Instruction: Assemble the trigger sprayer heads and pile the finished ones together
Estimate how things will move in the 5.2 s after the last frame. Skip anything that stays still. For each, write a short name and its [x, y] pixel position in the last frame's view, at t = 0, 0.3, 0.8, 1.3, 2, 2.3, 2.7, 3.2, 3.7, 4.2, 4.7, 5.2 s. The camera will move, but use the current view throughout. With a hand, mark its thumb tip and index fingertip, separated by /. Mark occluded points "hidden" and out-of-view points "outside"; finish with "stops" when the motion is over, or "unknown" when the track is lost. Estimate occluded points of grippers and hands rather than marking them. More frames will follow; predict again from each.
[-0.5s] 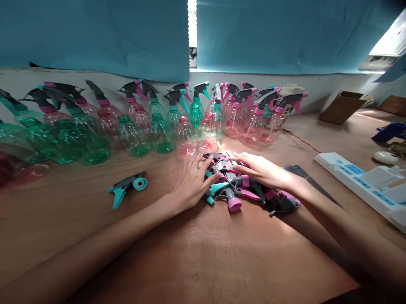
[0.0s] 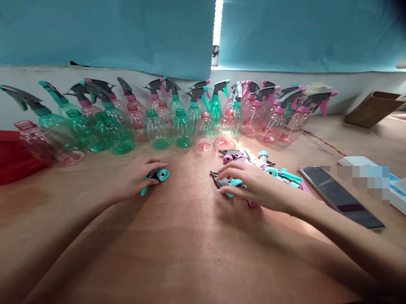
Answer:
teal and grey sprayer head: [154, 177] [173, 179] [228, 197] [221, 196] [222, 194] [222, 194] [222, 194] [220, 195] [221, 196] [220, 197] [220, 198] [220, 193]
left hand: [161, 177]/[167, 167] [181, 179]/[180, 175] [233, 198]/[225, 188] [233, 197]/[227, 184] [232, 200]/[227, 185] [230, 198]/[227, 186] [228, 196]/[226, 185] [225, 193]/[226, 186] [226, 195]/[224, 190] [231, 202]/[227, 190] [231, 203]/[229, 188] [233, 201]/[228, 186]
right hand: [221, 192]/[218, 184] [208, 201]/[209, 202] [232, 183]/[240, 189] [229, 187]/[230, 186] [228, 195]/[213, 175] [226, 194]/[213, 179] [224, 194]/[217, 184] [224, 192]/[212, 183] [228, 193]/[212, 187] [231, 189]/[219, 184] [230, 180]/[229, 181] [225, 182]/[224, 186]

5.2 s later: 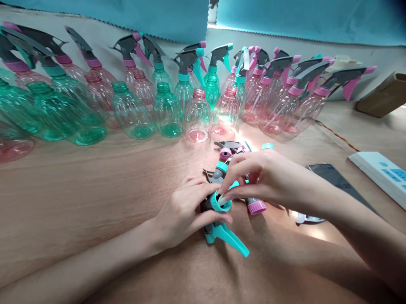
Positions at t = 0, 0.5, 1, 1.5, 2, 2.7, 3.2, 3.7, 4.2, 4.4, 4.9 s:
teal and grey sprayer head: [216, 218] [217, 218] [217, 218] [216, 219] [216, 218] [217, 223] [216, 221] [214, 213] [213, 213] [215, 216] [213, 197]
left hand: [232, 220]/[227, 196] [232, 221]/[225, 196] [233, 220]/[225, 195] [230, 221]/[223, 198] [230, 219]/[221, 201] [234, 226]/[223, 206] [232, 225]/[225, 200] [229, 213]/[221, 190] [231, 212]/[219, 192] [234, 216]/[223, 193] [223, 192]/[217, 177]
right hand: [224, 197]/[222, 200] [233, 197]/[219, 190] [233, 201]/[214, 170] [226, 207]/[210, 169] [229, 209]/[208, 173] [233, 211]/[208, 166] [231, 210]/[215, 176] [227, 199]/[215, 177] [227, 199]/[217, 193] [230, 201]/[222, 194] [279, 165]/[266, 154]

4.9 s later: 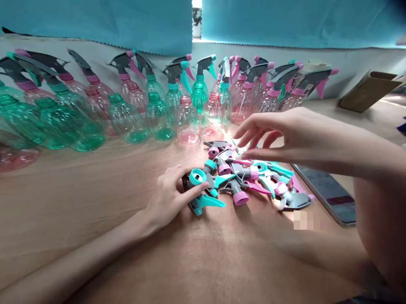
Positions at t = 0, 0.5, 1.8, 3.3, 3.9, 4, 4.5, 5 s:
teal and grey sprayer head: [199, 191] [216, 143] [215, 147] stops
teal and grey sprayer head: [213, 173] [213, 173] [202, 179] [200, 184] [192, 182] stops
left hand: [206, 186]/[202, 173] [226, 123]/[220, 133] [212, 169]/[205, 169] [209, 183]/[213, 173] [197, 181]/[205, 171] [199, 181]/[204, 170] [202, 184]/[202, 170] [203, 183]/[203, 171]
right hand: [244, 156]/[236, 148] [263, 144]/[257, 135] [225, 165]/[229, 157] [218, 176]/[219, 177] [204, 183]/[211, 173] [204, 182]/[211, 171] [197, 178]/[212, 169] [201, 181]/[211, 171]

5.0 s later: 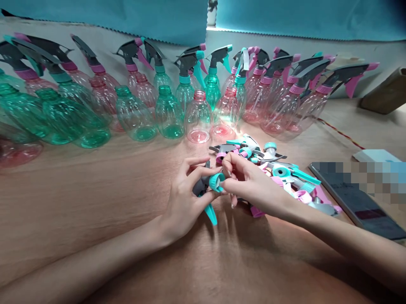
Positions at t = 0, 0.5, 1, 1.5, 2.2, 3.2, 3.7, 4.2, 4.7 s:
left hand: [219, 188]/[220, 175] [220, 189]/[220, 175] [215, 190]/[220, 181] [212, 189]/[220, 176] [227, 192]/[222, 176] [231, 194]/[226, 177] [231, 195]/[226, 178] [229, 194]/[225, 178] [223, 188]/[223, 175]
right hand: [220, 187]/[231, 177] [219, 185]/[230, 178] [224, 186]/[229, 184] [222, 184]/[228, 180] [227, 180]/[228, 178] [233, 178]/[233, 178] [237, 185]/[228, 182] [234, 183]/[224, 181] [223, 181]/[215, 167]

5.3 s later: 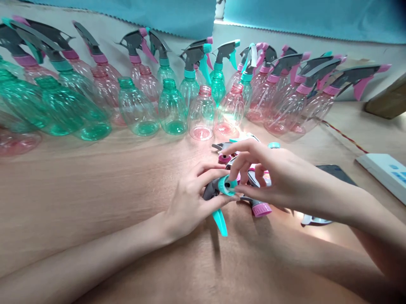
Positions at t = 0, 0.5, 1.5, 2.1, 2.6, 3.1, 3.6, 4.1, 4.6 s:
teal and grey sprayer head: [217, 193] [214, 189] [221, 201] [210, 234] [211, 233] [176, 193] [124, 178] stops
pink and grey sprayer head: hidden hidden hidden hidden hidden [247, 186] [247, 186] [248, 173] [213, 185]
left hand: [236, 198]/[232, 181] [228, 188]/[225, 176] [235, 203]/[234, 185] [229, 239]/[230, 229] [222, 236]/[227, 234] [193, 186]/[191, 168] [154, 150]/[158, 143] [249, 182]/[250, 178] [213, 190]/[209, 174]
right hand: [239, 189]/[222, 161] [226, 179]/[220, 154] [237, 195]/[225, 177] [231, 217]/[222, 218] [233, 218]/[226, 230] [239, 190]/[233, 191] [244, 166]/[240, 163] [258, 148]/[253, 146] [241, 167]/[236, 164]

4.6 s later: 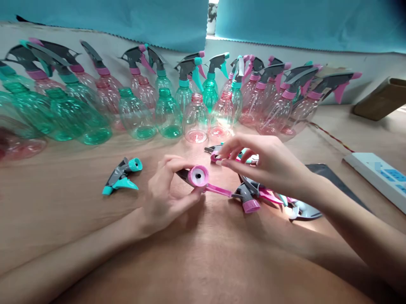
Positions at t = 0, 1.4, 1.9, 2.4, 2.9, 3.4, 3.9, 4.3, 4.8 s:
pink and grey sprayer head: [197, 178] [197, 186] [197, 187] [195, 184] [195, 183] [194, 180] [187, 174] [185, 172] [194, 182]
small white gasket disc: [199, 176] hidden hidden hidden [206, 182] [206, 181] [221, 174] [215, 179] [216, 176]
left hand: [202, 187]/[197, 171] [202, 190]/[204, 188] [202, 192]/[205, 187] [202, 189]/[204, 181] [202, 188]/[203, 180] [200, 186]/[204, 175] [199, 183]/[194, 168] [198, 182]/[190, 166] [205, 187]/[200, 174]
right hand: [225, 164]/[222, 162] [217, 193]/[211, 193] [219, 195]/[208, 190] [214, 187]/[210, 183] [215, 187]/[209, 187] [214, 195]/[206, 189] [231, 177]/[226, 173] [222, 184]/[217, 185] [221, 183]/[224, 173]

